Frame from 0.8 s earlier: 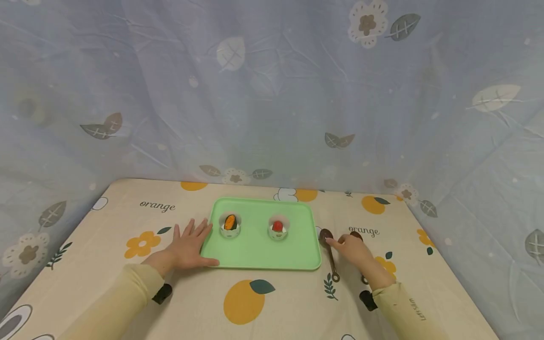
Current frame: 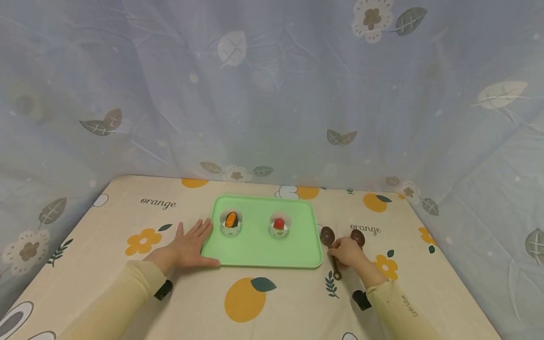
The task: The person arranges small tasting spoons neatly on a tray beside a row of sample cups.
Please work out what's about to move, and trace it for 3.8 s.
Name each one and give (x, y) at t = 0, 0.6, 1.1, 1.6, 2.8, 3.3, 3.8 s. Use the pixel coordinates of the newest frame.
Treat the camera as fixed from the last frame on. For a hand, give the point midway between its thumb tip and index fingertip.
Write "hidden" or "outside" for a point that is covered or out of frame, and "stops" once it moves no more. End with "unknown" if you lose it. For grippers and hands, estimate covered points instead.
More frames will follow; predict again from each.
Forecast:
brown plastic spoon: (331, 249) (329, 250) (329, 248) (327, 246) (318, 238) (310, 236) (299, 232)
right hand: (320, 249) (318, 248) (318, 247) (316, 243) (306, 236) (299, 233) (288, 229)

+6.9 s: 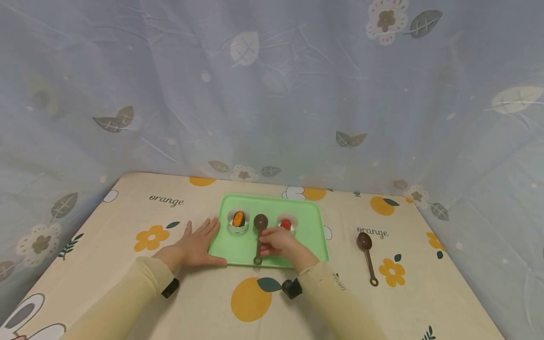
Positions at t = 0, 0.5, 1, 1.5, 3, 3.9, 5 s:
right hand: (251, 235) (251, 234) (251, 233) (251, 234) (257, 221) (308, 217) (356, 232)

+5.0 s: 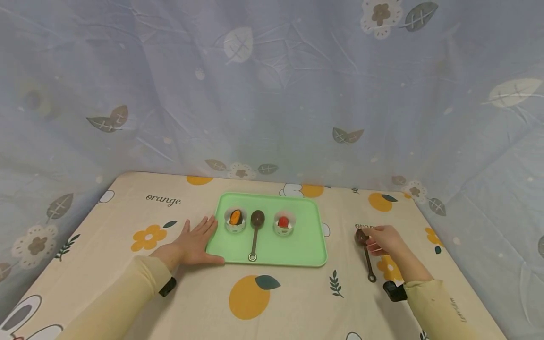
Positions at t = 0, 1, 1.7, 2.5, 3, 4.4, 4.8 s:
brown plastic spoon: (366, 252) (366, 252) (366, 252) (362, 249) (363, 246) (348, 241) (343, 238)
right hand: (354, 229) (359, 244) (356, 249) (349, 246) (348, 244) (334, 237) (330, 234)

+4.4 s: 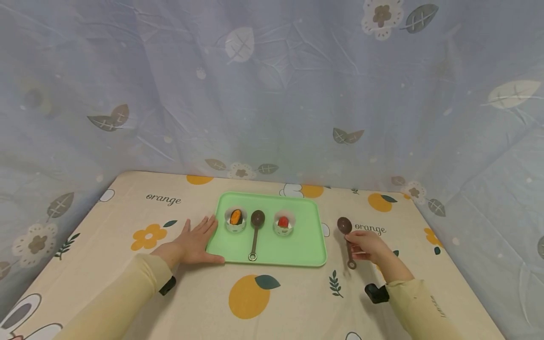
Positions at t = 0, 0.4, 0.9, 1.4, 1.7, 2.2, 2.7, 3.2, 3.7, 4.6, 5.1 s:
brown plastic spoon: (348, 241) (343, 238) (337, 237) (331, 235) (327, 236) (318, 235) (314, 236) (309, 237) (306, 238) stops
right hand: (333, 237) (330, 234) (324, 232) (318, 232) (314, 232) (306, 231) (302, 231) (298, 232) (295, 233) stops

